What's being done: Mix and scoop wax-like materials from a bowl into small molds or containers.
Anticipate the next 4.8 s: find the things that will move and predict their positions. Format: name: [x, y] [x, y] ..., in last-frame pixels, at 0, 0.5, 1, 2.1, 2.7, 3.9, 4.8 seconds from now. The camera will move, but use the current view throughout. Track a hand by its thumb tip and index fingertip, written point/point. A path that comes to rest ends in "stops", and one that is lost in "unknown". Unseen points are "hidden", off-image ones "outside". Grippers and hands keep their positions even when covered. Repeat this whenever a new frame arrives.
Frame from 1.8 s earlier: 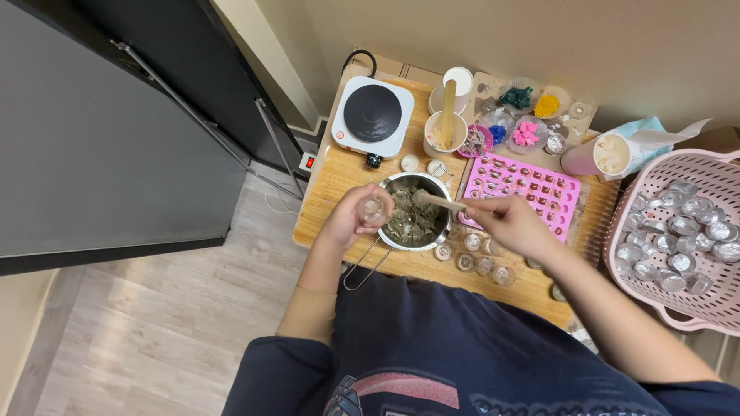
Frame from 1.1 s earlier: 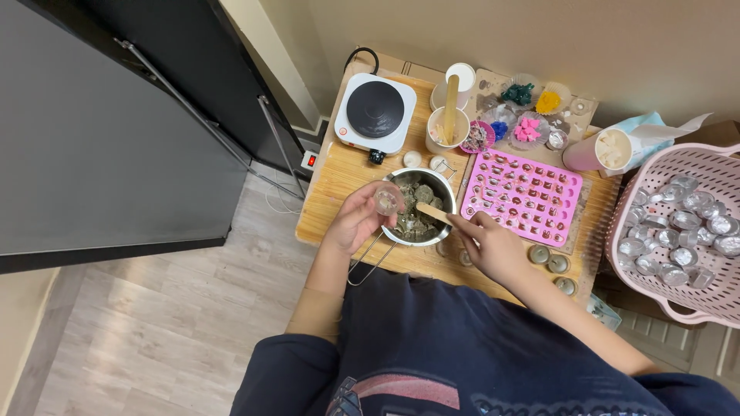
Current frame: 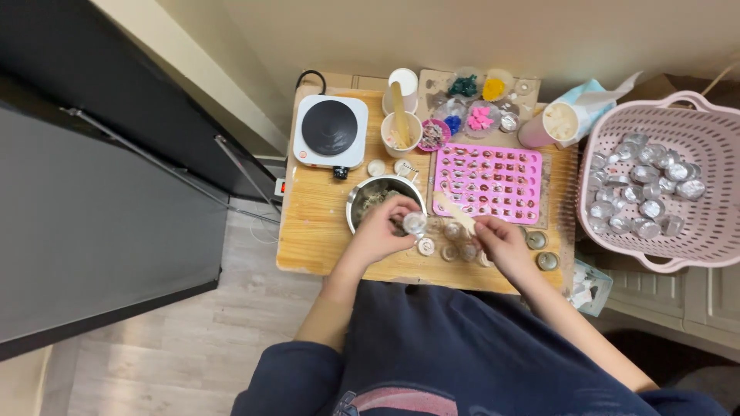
wooden craft stick: [456, 213] [532, 211] [556, 233] [533, 222] [426, 190] [412, 217] [408, 223]
small clear plastic cup: [414, 224] [495, 231] hidden hidden hidden hidden hidden
small clear cup with gray wax: [519, 233] [519, 233] [519, 233] [504, 213] [393, 195] [401, 210] [404, 214]
left hand: [417, 240]/[416, 212] [494, 247]/[498, 223] [494, 243]/[505, 220] [514, 228]/[510, 203] [411, 204]/[400, 183] [409, 215]/[409, 207] [409, 223]/[412, 215]
right hand: [479, 226]/[469, 226] [545, 232]/[533, 230] [568, 255]/[555, 249] [542, 239]/[529, 238] [443, 204]/[442, 207] [439, 227]/[418, 213] [434, 235]/[413, 223]

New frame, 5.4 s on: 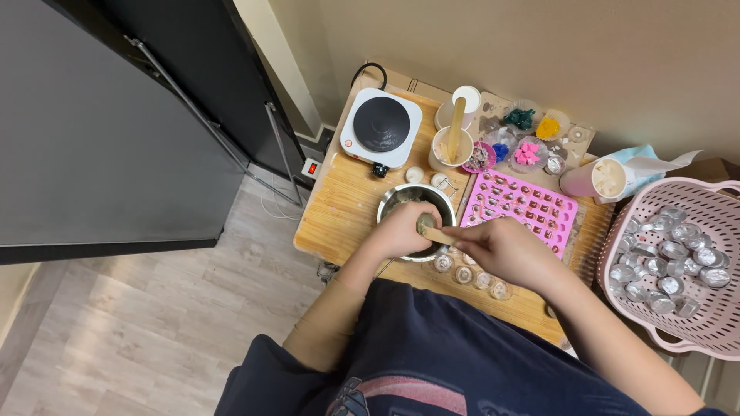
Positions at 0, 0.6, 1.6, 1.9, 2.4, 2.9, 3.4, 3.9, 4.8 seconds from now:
wooden craft stick: [439, 236] [437, 232] [439, 231] [439, 235] [434, 239] [435, 244] [427, 237] [435, 236] [517, 169]
small clear cup with gray wax: [424, 223] [411, 221] [411, 220] [419, 222] [421, 225] [421, 231] [416, 226] stops
left hand: [431, 240]/[438, 228] [416, 242]/[422, 217] [428, 232]/[422, 216] [425, 232]/[429, 219] [421, 239]/[428, 226] [418, 242]/[430, 233] [421, 242]/[427, 230] [411, 239]/[409, 213] [412, 234]/[414, 212]
right hand: [459, 250]/[442, 232] [452, 242]/[439, 227] [466, 248]/[462, 234] [471, 256]/[458, 240] [458, 257]/[449, 248] [459, 259]/[445, 247] [444, 249]/[436, 243] [453, 247]/[446, 239] [499, 187]/[510, 186]

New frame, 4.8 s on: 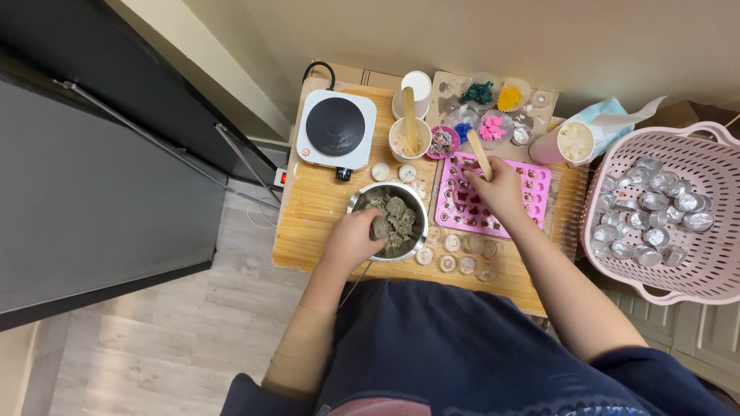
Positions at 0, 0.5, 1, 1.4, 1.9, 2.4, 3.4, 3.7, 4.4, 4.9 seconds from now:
wooden craft stick: [480, 154] [472, 139] [466, 180] [466, 180] [454, 181] [478, 177] [497, 157] [495, 156] [470, 187] [412, 212]
small clear cup with gray wax: [380, 228] [376, 225] [374, 222] [371, 222] [370, 222] [368, 220] [369, 218] [366, 219] [363, 214] [355, 211]
left hand: [382, 239]/[381, 217] [383, 237]/[380, 214] [384, 234]/[380, 212] [382, 236]/[377, 210] [380, 236]/[376, 212] [379, 235]/[375, 210] [380, 232]/[376, 209] [378, 232]/[373, 209] [376, 228]/[370, 206] [370, 223]/[364, 200]
right hand: [465, 175]/[477, 172] [454, 159]/[460, 161] [444, 188]/[443, 187] [464, 194]/[463, 185] [453, 190]/[456, 190] [459, 188]/[458, 187] [487, 171]/[502, 173] [491, 172]/[503, 176] [463, 195]/[464, 196] [412, 231]/[416, 230]

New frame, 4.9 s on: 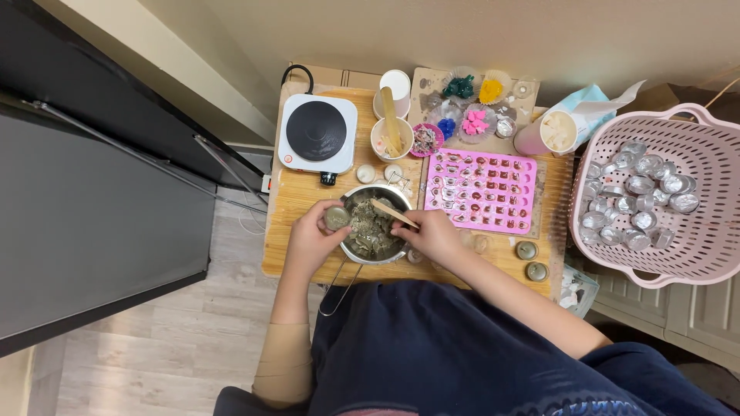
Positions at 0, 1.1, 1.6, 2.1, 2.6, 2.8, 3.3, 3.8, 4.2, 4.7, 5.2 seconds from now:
wooden craft stick: [394, 214] [472, 159] [479, 155] [377, 226] [449, 164] [451, 156] [434, 156] [460, 143] [382, 221] [478, 172] [474, 181]
right hand: [395, 233]/[400, 231] [477, 170]/[484, 170] [475, 167]/[481, 162] [385, 234]/[387, 228] [445, 175]/[442, 168] [452, 166]/[449, 156] [440, 163]/[438, 152] [449, 154]/[450, 150] [397, 225]/[386, 215] [471, 175]/[468, 163] [487, 193]/[483, 169]

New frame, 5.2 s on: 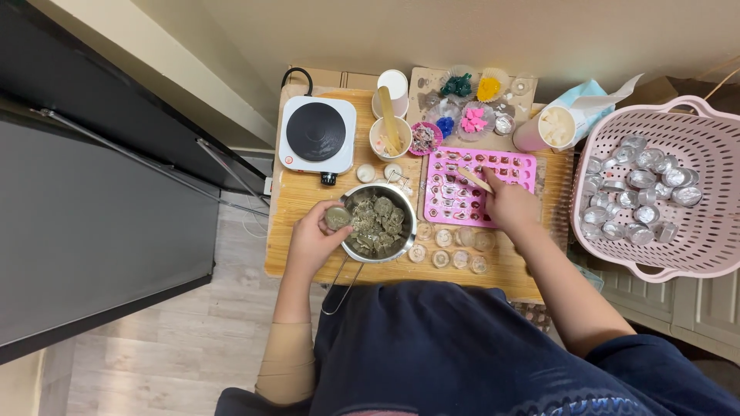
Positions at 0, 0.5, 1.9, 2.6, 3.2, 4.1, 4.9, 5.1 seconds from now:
wooden craft stick: [475, 180] [467, 180] [481, 151] [382, 226] [383, 243] [382, 237] [377, 247] [377, 246]
small clear cup with gray wax: [336, 217] [336, 218] [332, 218] [339, 219] [325, 221] [346, 228] [358, 226] [359, 227]
left hand: [352, 228]/[343, 207] [352, 229]/[344, 207] [348, 229]/[339, 208] [354, 230]/[346, 208] [341, 232]/[331, 209] [365, 234]/[352, 215] [369, 229]/[363, 218] [368, 226]/[363, 217]
right hand: [489, 192]/[484, 168] [486, 195]/[480, 165] [476, 163]/[480, 156] [406, 228]/[386, 218] [406, 243]/[384, 225] [395, 249]/[398, 241] [388, 249]/[381, 262] [386, 251]/[380, 263]

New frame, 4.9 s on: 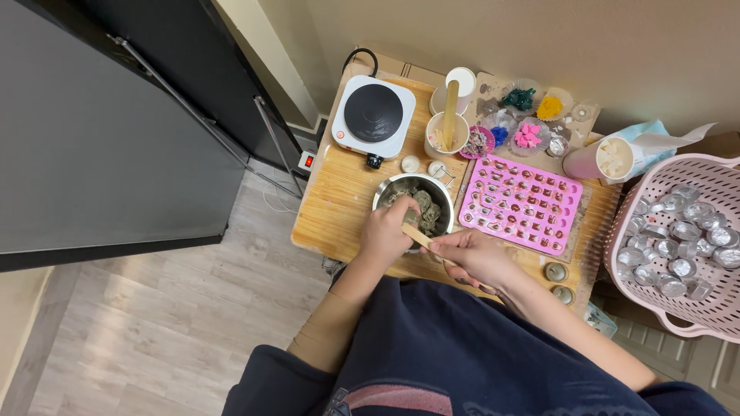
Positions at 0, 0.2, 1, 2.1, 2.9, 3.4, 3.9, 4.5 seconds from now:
wooden craft stick: [423, 240] [423, 240] [421, 239] [420, 226] [452, 238] [445, 229] [488, 204] [579, 199]
left hand: [418, 221]/[415, 209] [417, 218]/[416, 208] [408, 214]/[408, 205] [394, 233]/[395, 220] [407, 242]/[398, 226] [400, 226]/[404, 212] [409, 230]/[407, 207] [416, 236]/[415, 210]
right hand: [434, 244]/[424, 256] [432, 246]/[422, 257] [430, 241]/[420, 250] [430, 238]/[422, 242] [467, 255]/[463, 236] [462, 247]/[464, 234] [491, 223]/[477, 232] [559, 214]/[572, 201]

